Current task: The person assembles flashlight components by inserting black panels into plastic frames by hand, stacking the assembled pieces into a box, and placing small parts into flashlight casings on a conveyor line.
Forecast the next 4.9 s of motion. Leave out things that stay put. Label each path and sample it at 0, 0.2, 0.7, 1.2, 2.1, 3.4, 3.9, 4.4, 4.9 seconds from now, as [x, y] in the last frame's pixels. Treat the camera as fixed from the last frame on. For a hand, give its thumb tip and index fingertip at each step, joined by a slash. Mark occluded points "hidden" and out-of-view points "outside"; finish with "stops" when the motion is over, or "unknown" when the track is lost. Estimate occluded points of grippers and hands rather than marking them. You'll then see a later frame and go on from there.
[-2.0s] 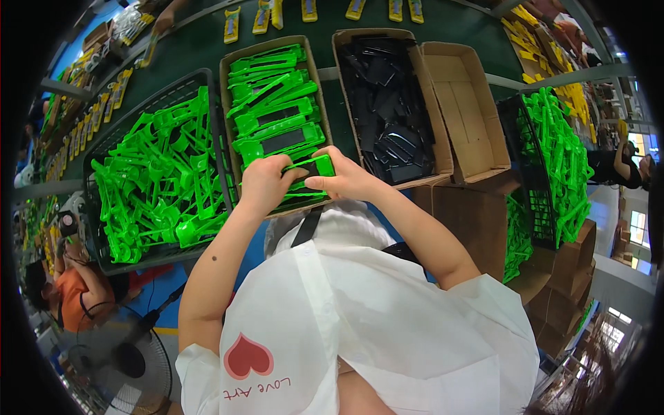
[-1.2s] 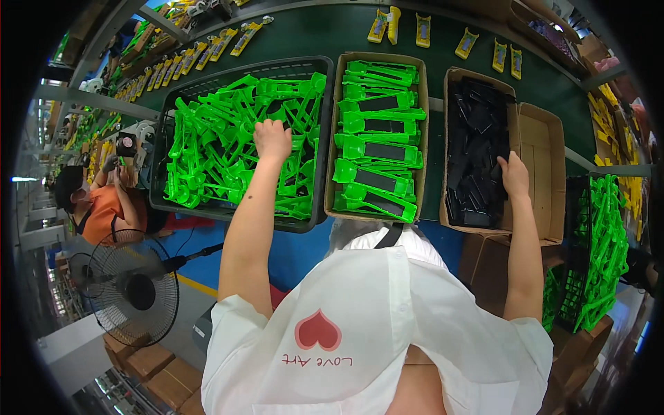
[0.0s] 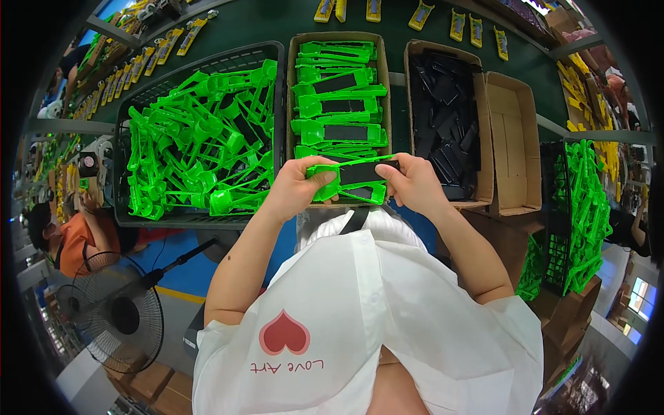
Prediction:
green plastic frame: [351, 176] [352, 172] [361, 167] [334, 85] stops
black rectangular panel: [367, 172] [363, 170] [372, 168] [337, 83] stops
green plastic frame: hidden hidden hidden hidden [267, 140] [353, 173] [352, 174] [357, 167] [352, 166]
black rectangular panel: hidden hidden hidden hidden [461, 155] [375, 174] [365, 170] stops
left hand: [334, 175]/[338, 171] [332, 174]/[337, 169] [360, 172]/[351, 169] [323, 111]/[310, 92] [232, 159]/[223, 150] [334, 175]/[339, 171] [333, 173]/[335, 170] [333, 170]/[336, 166] [351, 175]/[334, 175]
right hand: [377, 169]/[386, 178] [377, 168]/[410, 157] [371, 173]/[395, 164] [461, 170]/[470, 154] [447, 163]/[449, 165] [388, 175]/[394, 179] [379, 165]/[399, 168] [376, 163]/[408, 160] [372, 169]/[389, 163]

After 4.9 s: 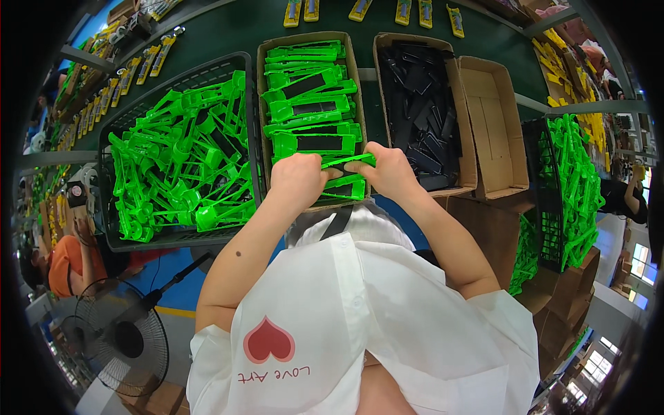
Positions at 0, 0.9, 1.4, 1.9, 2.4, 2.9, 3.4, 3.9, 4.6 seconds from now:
green plastic frame: [327, 166] [314, 139] [314, 139] [314, 139] [314, 139] [314, 139] [314, 139] [314, 139] hidden
black rectangular panel: [337, 167] [321, 138] [321, 138] [321, 138] [321, 138] [321, 138] [321, 138] [321, 138] hidden
green plastic frame: hidden hidden [190, 155] [264, 178] [312, 176] [317, 174] [318, 177] [328, 167] [314, 136]
black rectangular panel: hidden [455, 109] [448, 136] [412, 137] [329, 177] [329, 172] [332, 171] [336, 168] [319, 135]
left hand: [328, 175]/[312, 177] [299, 159]/[298, 140] [179, 153]/[172, 160] [215, 201]/[213, 185] [293, 189]/[300, 184] [297, 186]/[302, 181] [303, 181]/[307, 175] [329, 179]/[313, 176] [312, 155]/[293, 124]
right hand: [348, 167]/[365, 159] [446, 115]/[452, 115] [450, 130]/[452, 132] [425, 133]/[422, 138] [350, 169]/[353, 178] [349, 167]/[358, 177] [347, 168]/[364, 175] [347, 169]/[365, 160] [442, 156]/[449, 148]

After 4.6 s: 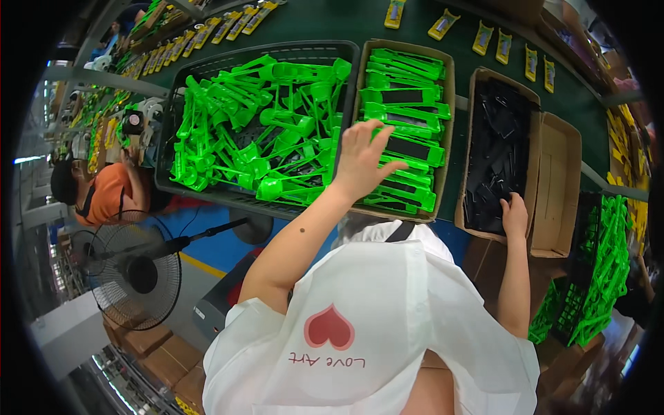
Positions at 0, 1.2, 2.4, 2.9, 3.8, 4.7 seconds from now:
green plastic frame: hidden [399, 202] [403, 196] [408, 192] [401, 75] [396, 96]
black rectangular panel: hidden [427, 199] [414, 196] [411, 192] [407, 74] [399, 96]
left hand: [392, 163]/[383, 129] [385, 193]/[389, 188] [389, 189]/[392, 187] [391, 190]/[389, 185] [391, 86]/[390, 64] [313, 152]/[304, 147]
right hand: [501, 198]/[509, 193] [443, 196]/[446, 205] [425, 196]/[441, 199] [429, 195]/[446, 199] [489, 198]/[494, 194] [507, 187]/[509, 196]

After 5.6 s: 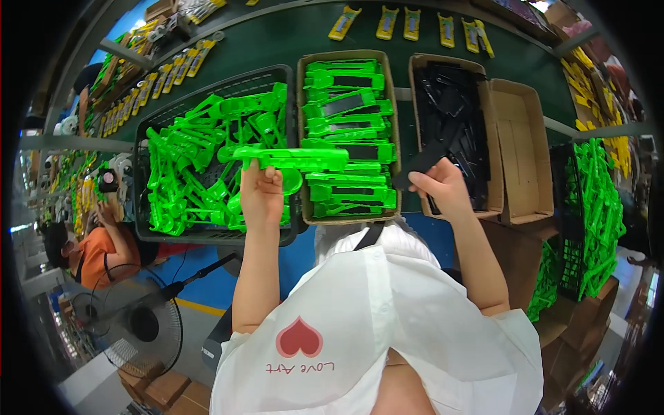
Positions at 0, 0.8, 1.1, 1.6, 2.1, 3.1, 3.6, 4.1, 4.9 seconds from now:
green plastic frame: [288, 159] [357, 145] [364, 194] [367, 191] [366, 180] [350, 83] stops
black rectangular panel: [419, 166] [400, 183] [384, 191] [376, 188] [378, 182] [353, 82] stops
green plastic frame: hidden hidden hidden hidden hidden hidden [235, 154] [386, 145] [369, 177]
black rectangular panel: hidden hidden hidden hidden hidden hidden [457, 156] [401, 164] [381, 175]
left hand: [254, 164]/[255, 164] [336, 173]/[343, 164] [344, 193]/[347, 188] [346, 192]/[349, 186] [372, 190]/[352, 190] [320, 89]/[316, 82] [224, 152]/[220, 145] [362, 170]/[374, 166] [351, 178]/[352, 172]
right hand: [413, 177]/[414, 166] [411, 184]/[415, 187] [397, 191]/[402, 195] [390, 187]/[417, 181] [386, 183]/[402, 182] [469, 181]/[475, 174] [450, 159]/[454, 156] [395, 167]/[392, 164] [395, 172]/[406, 178]

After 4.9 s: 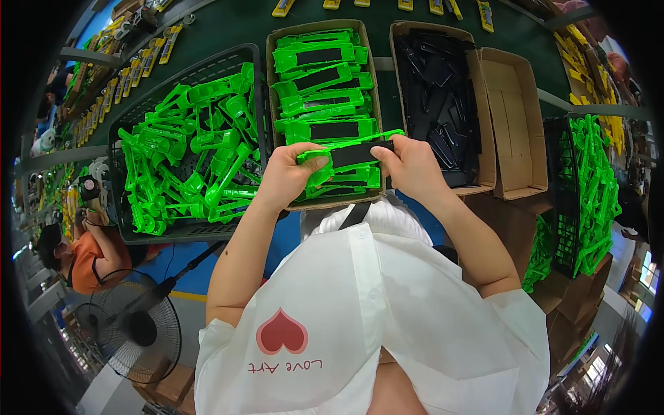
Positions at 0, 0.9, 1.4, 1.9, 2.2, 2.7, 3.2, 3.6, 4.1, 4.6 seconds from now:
green plastic frame: [348, 158] [358, 152] [363, 149] [376, 149] [380, 145] [377, 154] [348, 95] [327, 91] stops
black rectangular panel: [361, 154] [371, 153] hidden hidden hidden hidden hidden hidden hidden [331, 90]
left hand: [327, 161]/[329, 153] [357, 156]/[349, 150] [358, 159]/[346, 161] [357, 154]/[348, 150] [358, 149]/[349, 145] [353, 159]/[348, 153] [322, 105]/[316, 96] [303, 91]/[297, 74] [227, 152]/[222, 138] [219, 150]/[214, 135]
right hand: [376, 150]/[389, 156] [375, 157]/[395, 135] [408, 151]/[410, 149] [411, 145]/[411, 142] [417, 145]/[414, 150] [410, 154]/[417, 159] [465, 121]/[461, 130] [414, 107]/[426, 111] [410, 113]/[421, 113] [459, 129]/[458, 136]

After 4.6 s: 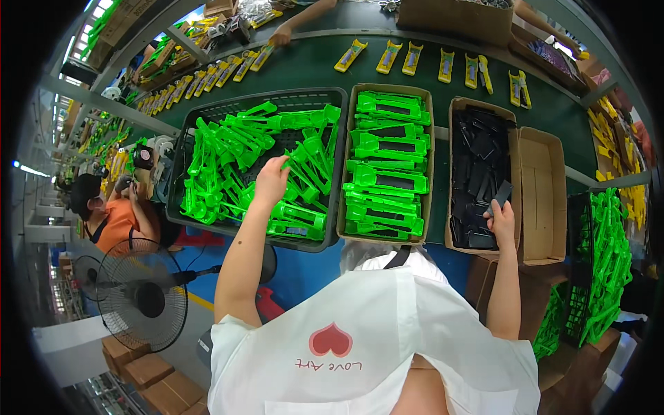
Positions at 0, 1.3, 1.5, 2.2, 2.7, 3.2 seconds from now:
green plastic frame: [296, 166] [402, 202] [400, 211] stops
black rectangular panel: [499, 198] [421, 220] [413, 213] [413, 206] [416, 206] [409, 207]
left hand: [288, 169]/[288, 154] [376, 205]/[379, 199] [376, 211]/[380, 206] stops
right hand: [494, 199]/[492, 206] [433, 219]/[435, 224] [426, 214]/[429, 222] [422, 207]/[429, 218] [425, 206]/[431, 214] [417, 209]/[431, 208]

